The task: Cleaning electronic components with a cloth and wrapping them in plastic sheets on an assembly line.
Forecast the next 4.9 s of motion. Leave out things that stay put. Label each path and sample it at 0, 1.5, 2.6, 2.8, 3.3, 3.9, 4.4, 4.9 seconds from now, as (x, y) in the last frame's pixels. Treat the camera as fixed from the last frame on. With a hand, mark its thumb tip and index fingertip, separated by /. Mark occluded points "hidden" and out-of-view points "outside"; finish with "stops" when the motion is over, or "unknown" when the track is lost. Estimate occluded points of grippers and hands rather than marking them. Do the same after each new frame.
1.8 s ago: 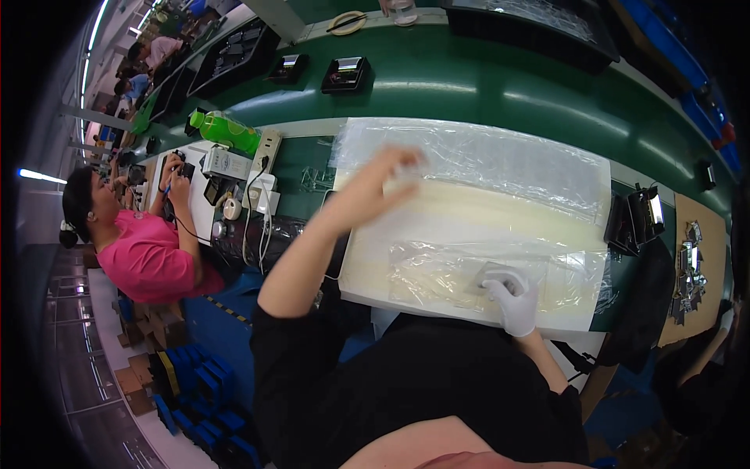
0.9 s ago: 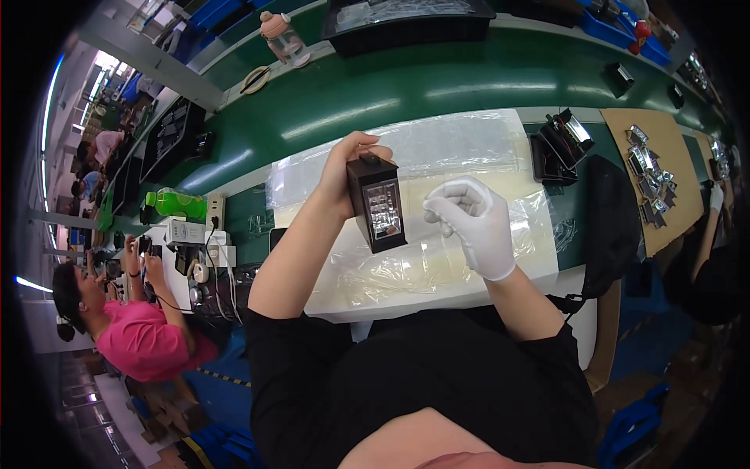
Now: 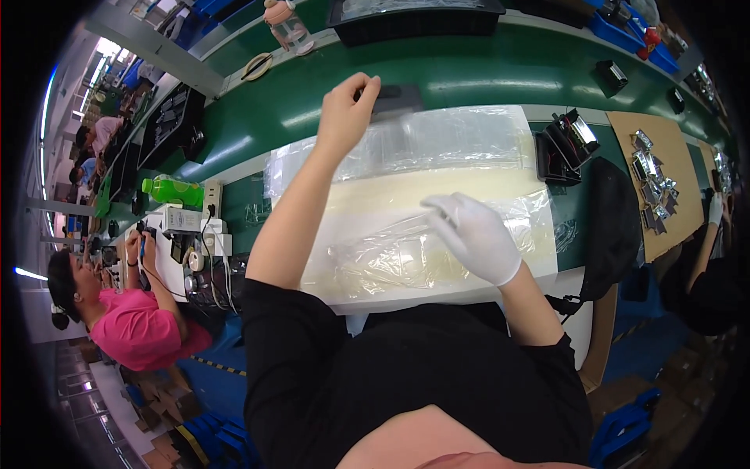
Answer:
black lamp housing with reflector: (393, 100) (331, 99) stops
black lamp housing with reflector: (572, 137) (572, 137) (583, 145) (537, 147) (504, 169) (434, 101) (300, 118) (300, 118)
small clear pane: hidden hidden (597, 177) (582, 171) (523, 191) hidden hidden hidden
crinkled clear plastic film: (428, 249) (453, 243) (445, 239) (445, 239) (445, 239) (445, 239) (430, 244) (438, 246)
left hand: (377, 87)/(379, 97) (416, 219)/(416, 208) (568, 139)/(564, 133) (518, 87)/(527, 110) (483, 103)/(492, 129) (402, 65)/(413, 73) (407, 270)/(395, 252) (408, 268)/(405, 264)
right hand: (435, 222)/(437, 210) (426, 274)/(422, 265) (592, 196)/(601, 177) (582, 193)/(586, 176) (528, 199)/(526, 182) (552, 179)/(549, 173) (473, 258)/(469, 234) (442, 273)/(440, 240)

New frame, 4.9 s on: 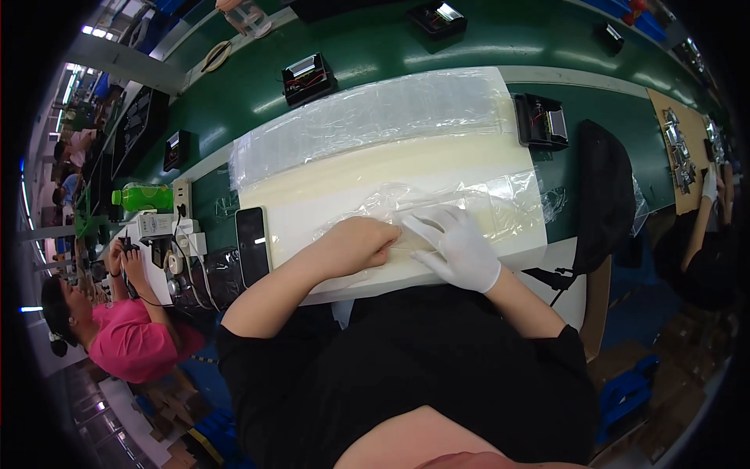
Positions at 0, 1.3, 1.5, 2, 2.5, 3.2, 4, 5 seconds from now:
black lamp housing with reflector: (437, 18) (418, 129) (418, 165) (428, 178) (392, 39) (335, 50) stops
black lamp housing with reflector: (541, 122) (541, 122) (541, 122) (541, 122) (541, 122) (541, 122) (541, 122) (477, 151)
small clear pane: (412, 230) (486, 161) (464, 171) (466, 168) hidden hidden hidden hidden
small clear pane: hidden hidden hidden hidden hidden (426, 223) (559, 184) (518, 168)
crinkled clear plastic film: (416, 223) (406, 231) (406, 231) (406, 231) (406, 231) (411, 226) (428, 200) (433, 205)
left hand: (383, 250)/(380, 246) (402, 62)/(408, 87) (412, 90)/(408, 121) (413, 105)/(416, 136) (405, 48)/(391, 42) (401, 238)/(392, 225) (393, 213)/(379, 198) (470, 61)/(478, 119)
right hand: (420, 253)/(415, 218) (496, 161)/(491, 147) (477, 166)/(471, 153) (474, 170)/(470, 159) (450, 214)/(440, 193) (430, 246)/(425, 204) (562, 185)/(558, 169) (531, 160)/(526, 156)

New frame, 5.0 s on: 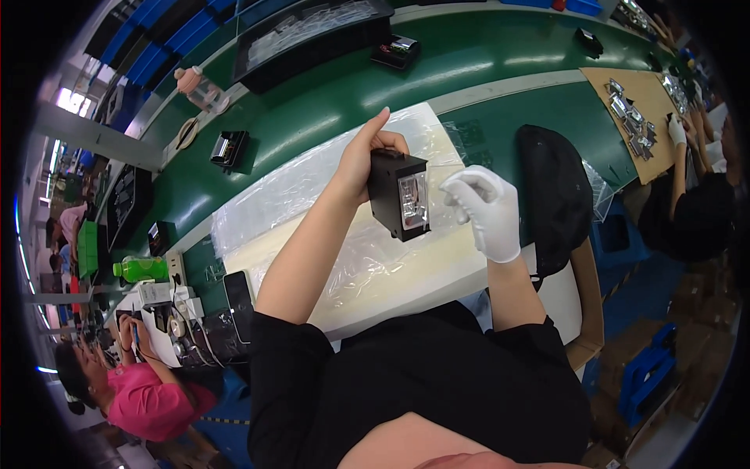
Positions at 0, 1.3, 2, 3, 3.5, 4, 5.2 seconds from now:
black lamp housing with reflector: (400, 193) (162, 224) stops
large white liner sheet: hidden (531, 300) (516, 290) (527, 305) (583, 336) (636, 366) hidden
left hand: (385, 110)/(404, 161) (255, 186)/(256, 178) (252, 191)/(255, 183) (309, 199)/(314, 191) (568, 416)/(621, 360) (510, 413)/(545, 369) (392, 268)/(368, 265)
right hand: (456, 186)/(450, 184) (529, 352)/(534, 352) (509, 348)/(519, 355) (518, 360)/(513, 376) (565, 397)/(561, 406) (576, 411)/(572, 418) (448, 262)/(433, 251)

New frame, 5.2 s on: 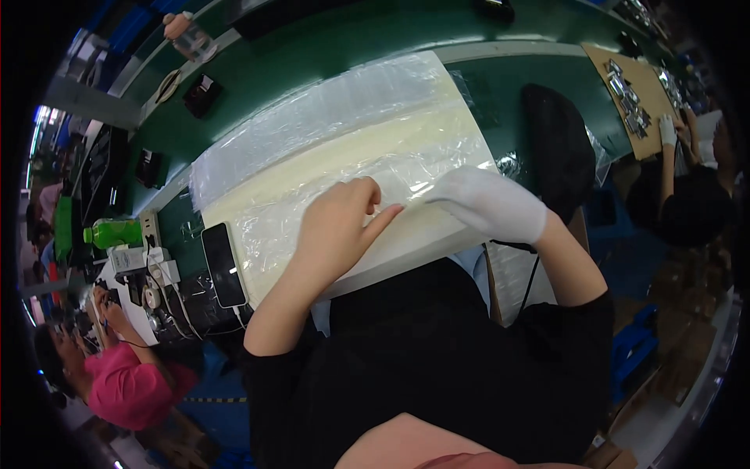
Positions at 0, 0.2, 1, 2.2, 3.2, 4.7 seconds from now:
black lamp housing with red wires: (202, 96) (202, 96) (202, 96) (309, 118) stops
black lamp housing with reflector: (495, 9) (495, 9) (495, 9) (495, 9) (495, 9) (370, 111)
small clear pane: hidden hidden hidden hidden (451, 152) (407, 119)
crinkled clear plastic film: (363, 205) (342, 210) (354, 200) (354, 208) (354, 192) (355, 201)
left hand: (399, 210)/(371, 207) (405, 200)/(377, 187) (401, 231)/(382, 203) (311, 153)/(307, 135) (362, 234)/(361, 222) (339, 41)/(347, 66)
right hand: (457, 207)/(441, 195) (431, 166)/(423, 153) (471, 136)/(469, 139) (408, 211)/(394, 177) (463, 146)/(450, 139) (414, 122)/(407, 107)

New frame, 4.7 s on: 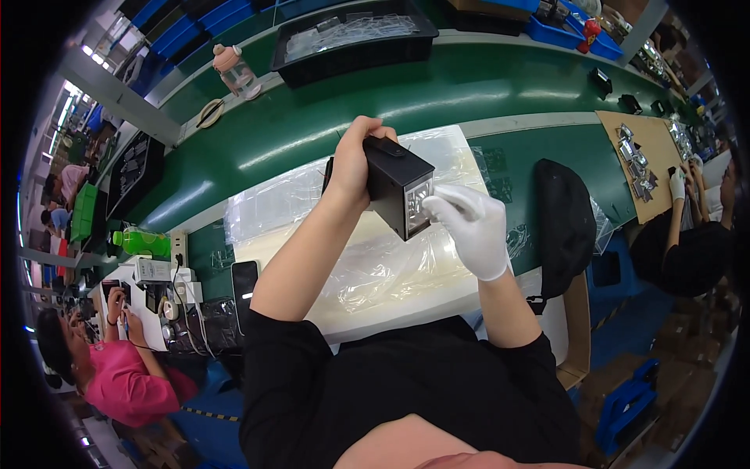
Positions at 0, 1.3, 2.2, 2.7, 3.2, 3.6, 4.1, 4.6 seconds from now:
black lamp housing with red wires: (329, 176) (329, 176) (329, 176) (329, 176) (329, 176) (329, 176) (340, 179) (355, 205)
black lamp housing with reflector: (400, 185) (201, 140) (201, 140) (201, 140) (190, 155) (207, 162) (191, 175) (191, 175)
small clear pane: hidden hidden (434, 269) (494, 242) (500, 244) (500, 241) (499, 218) (438, 209)
left hand: (380, 121)/(385, 147) (417, 281)/(415, 276) (409, 289)/(407, 285) (348, 265)/(350, 257) (192, 154)/(172, 161) (199, 166)/(199, 169) (331, 207)/(333, 188) (323, 164)/(337, 168)
right hand: (436, 206)/(432, 192) (441, 283)/(432, 245) (438, 285)/(428, 253) (516, 222)/(499, 223) (529, 221)/(514, 223) (527, 218)/(511, 219) (502, 221)/(501, 204) (441, 206)/(441, 188)

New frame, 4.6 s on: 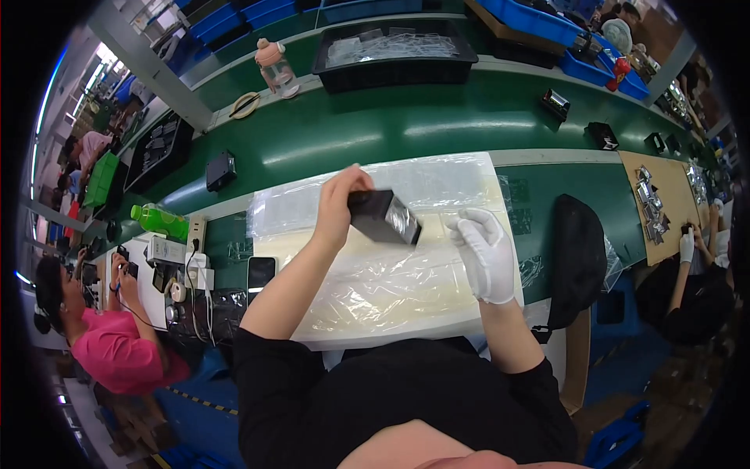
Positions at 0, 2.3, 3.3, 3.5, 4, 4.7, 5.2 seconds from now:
black lamp housing with red wires: (384, 217) (260, 155) stops
right hand: (464, 228)/(466, 211) (429, 275)/(424, 267) (435, 273)/(430, 265) (435, 274)/(429, 265) (488, 262)/(484, 246) (460, 302)/(458, 263) (465, 280)/(460, 255)

